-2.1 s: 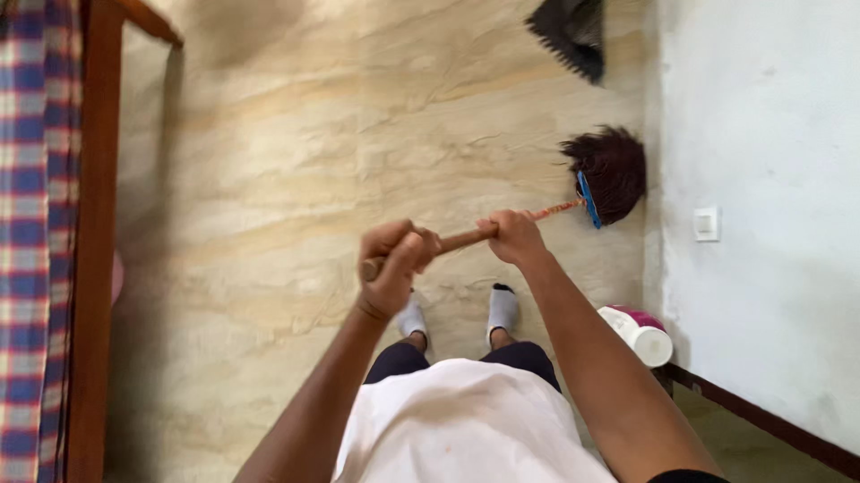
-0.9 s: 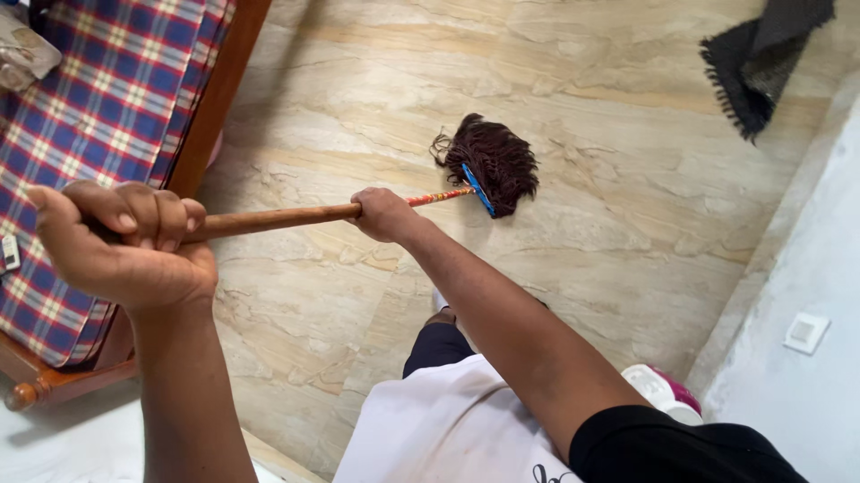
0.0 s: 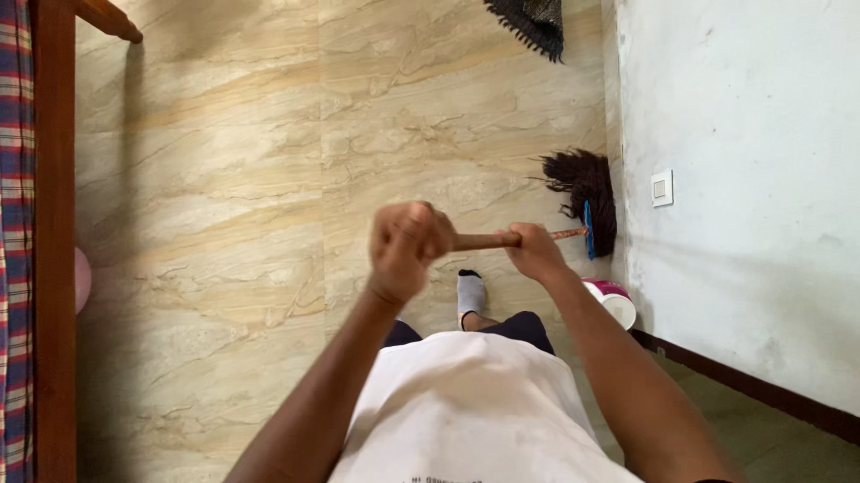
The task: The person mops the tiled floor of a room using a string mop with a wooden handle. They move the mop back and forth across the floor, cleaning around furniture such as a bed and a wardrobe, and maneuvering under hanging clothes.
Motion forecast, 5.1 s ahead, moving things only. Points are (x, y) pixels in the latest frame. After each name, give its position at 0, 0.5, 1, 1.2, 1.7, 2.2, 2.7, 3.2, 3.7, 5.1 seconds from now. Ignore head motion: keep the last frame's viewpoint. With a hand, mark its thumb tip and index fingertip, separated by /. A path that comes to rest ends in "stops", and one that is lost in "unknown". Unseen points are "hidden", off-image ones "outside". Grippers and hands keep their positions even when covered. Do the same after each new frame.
string mop with wooden handle: (559, 235) (398, 251) (158, 302) (141, 319) (280, 281) (486, 272) (560, 278) (354, 300) (153, 412) (241, 301)
left hand: (418, 201)/(423, 251) (182, 290)/(206, 330) outside outside outside (235, 254)/(264, 312) (445, 248)/(426, 292) (71, 409)/(104, 458) outside outside
right hand: (495, 232)/(513, 245) (370, 261)/(392, 268) (180, 343)/(200, 332) (179, 359)/(189, 351) (286, 296)/(295, 293) (420, 267)/(436, 271) (494, 266)/(516, 278) (324, 316)/(347, 316) (188, 448)/(196, 441) (293, 357)/(295, 357)

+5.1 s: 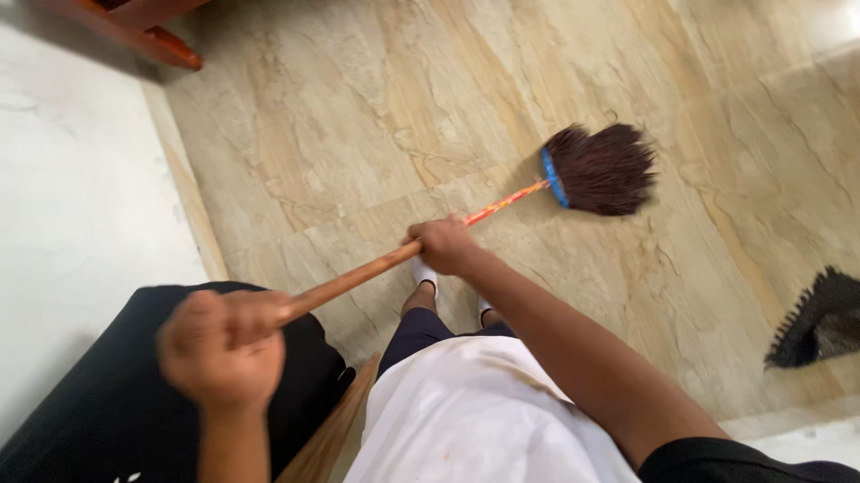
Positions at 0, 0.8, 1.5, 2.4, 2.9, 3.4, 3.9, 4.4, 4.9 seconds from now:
string mop with wooden handle: (476, 219) (475, 230) (618, 296) (408, 387) (610, 424) outside outside outside outside
left hand: (195, 299)/(225, 348) (116, 262)/(169, 307) (463, 320)/(459, 351) outside (433, 456)/outside outside outside outside outside
right hand: (412, 247)/(411, 247) (398, 237)/(411, 239) (546, 279)/(568, 292) (346, 361)/(359, 358) (530, 364)/(534, 361) (544, 412)/(556, 426) (349, 440)/(353, 434) (440, 436)/(443, 432) outside

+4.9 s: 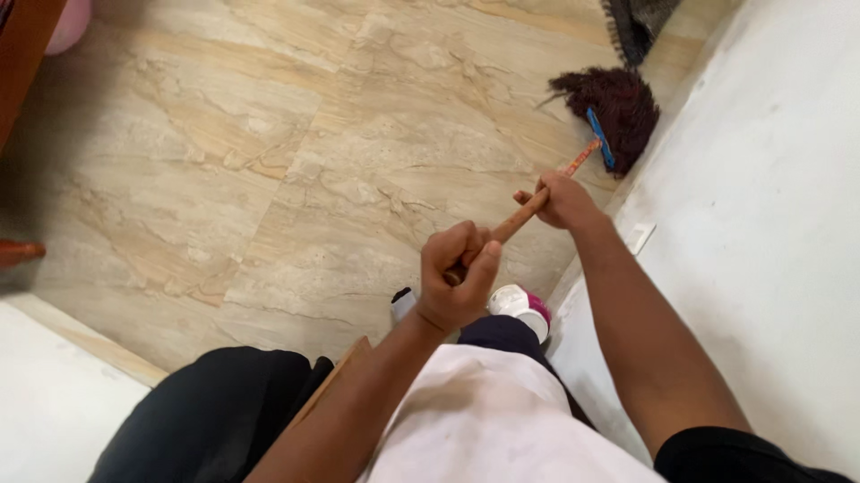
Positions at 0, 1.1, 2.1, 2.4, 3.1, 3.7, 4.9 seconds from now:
string mop with wooden handle: (571, 169) (374, 275) (407, 252) (390, 228) (200, 279) outside outside
left hand: (497, 242)/(463, 263) (163, 391)/(111, 465) (235, 345)/(219, 412) (225, 421)/(240, 474) outside outside outside
right hand: (514, 198)/(541, 197) (332, 260)/(360, 267) (366, 250)/(378, 246) (370, 260)/(385, 256) (288, 249)/(287, 250) (135, 296)/(129, 279) (7, 239)/outside

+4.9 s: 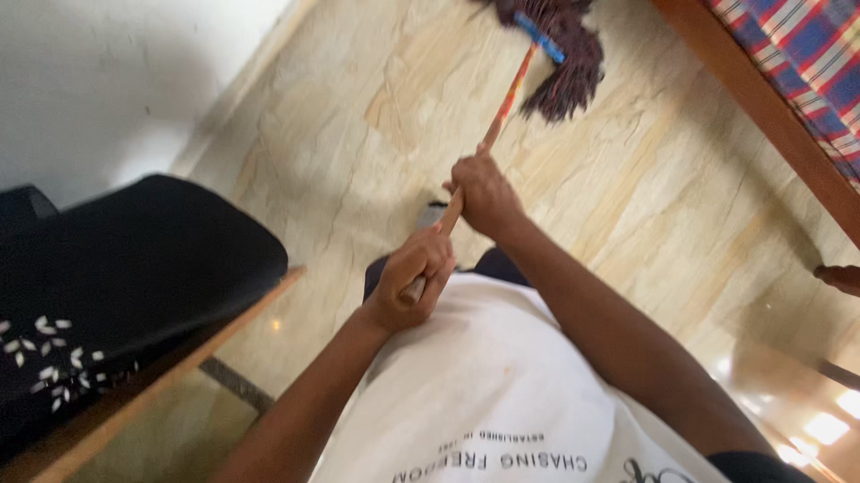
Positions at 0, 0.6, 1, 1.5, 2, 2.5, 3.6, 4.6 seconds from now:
string mop with wooden handle: (488, 142) (658, 23) (690, 52) (674, 211) (736, 131) (714, 146) (717, 181) (646, 384)
left hand: (448, 264)/(426, 279) (652, 133)/(639, 144) (680, 177)/(691, 185) outside (669, 292)/(671, 280) (709, 169)/(719, 191) (641, 321)/(657, 329) outside
right hand: (446, 193)/(460, 191) (598, 89)/(615, 86) (615, 145)/(629, 123) (596, 288)/(599, 285) (606, 180)/(611, 176) (648, 140)/(669, 141) (612, 216)/(632, 211) (605, 456)/(611, 426)

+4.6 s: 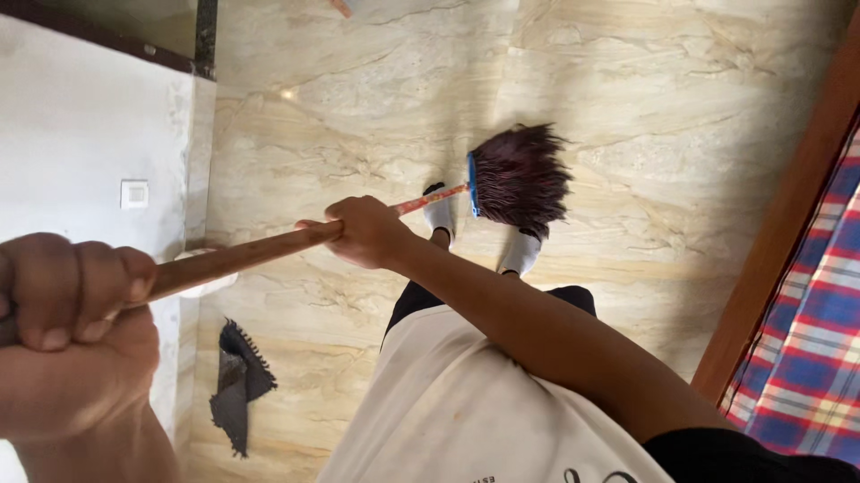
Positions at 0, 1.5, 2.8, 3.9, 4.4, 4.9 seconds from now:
string mop with wooden handle: (403, 208) (450, 139) outside (706, 67) (750, 80) (707, 212)
left hand: outside/(37, 341) (137, 79)/(157, 129) outside/(426, 23) outside outside outside
right hand: (313, 234)/(347, 240) (404, 156)/(404, 160) (537, 53)/(557, 73) (591, 66)/(603, 80) (599, 81)/(614, 92) (593, 149)/(596, 159)

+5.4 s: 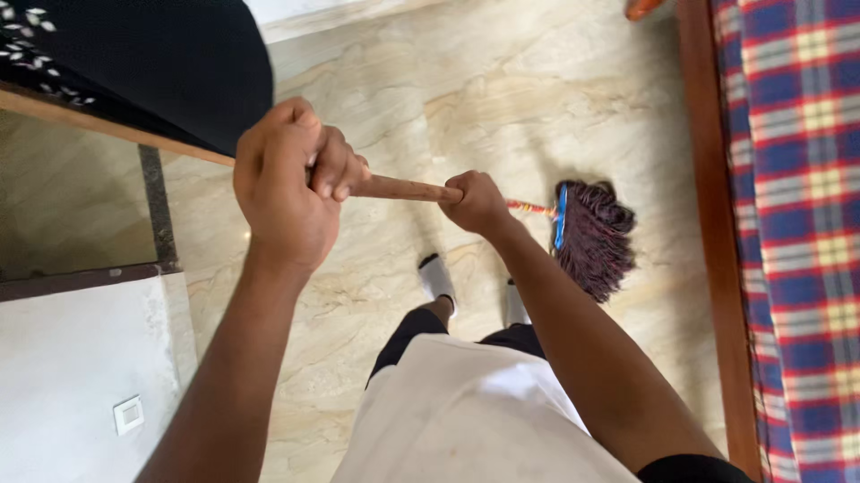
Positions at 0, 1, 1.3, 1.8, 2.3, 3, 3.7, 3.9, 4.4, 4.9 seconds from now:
string mop with wooden handle: (511, 204) (453, 278) (466, 305) (317, 132) (331, 189) (330, 257) (190, 68) (198, 85) (362, 99) (543, 92)
left hand: (308, 124)/(303, 164) (319, 196)/(306, 239) (314, 165)/(296, 203) outside outside (127, 75)/(110, 101) outside outside (202, 54)/(207, 80) (403, 25)/(407, 62)
right hand: (443, 193)/(454, 201) (444, 260)/(452, 260) (431, 252)/(438, 258) (299, 133)/(308, 138) (296, 163)/(301, 157) (326, 222)/(331, 228) (193, 97)/(199, 96) (187, 115)/(190, 112) (378, 113)/(398, 117) (476, 97)/(491, 105)

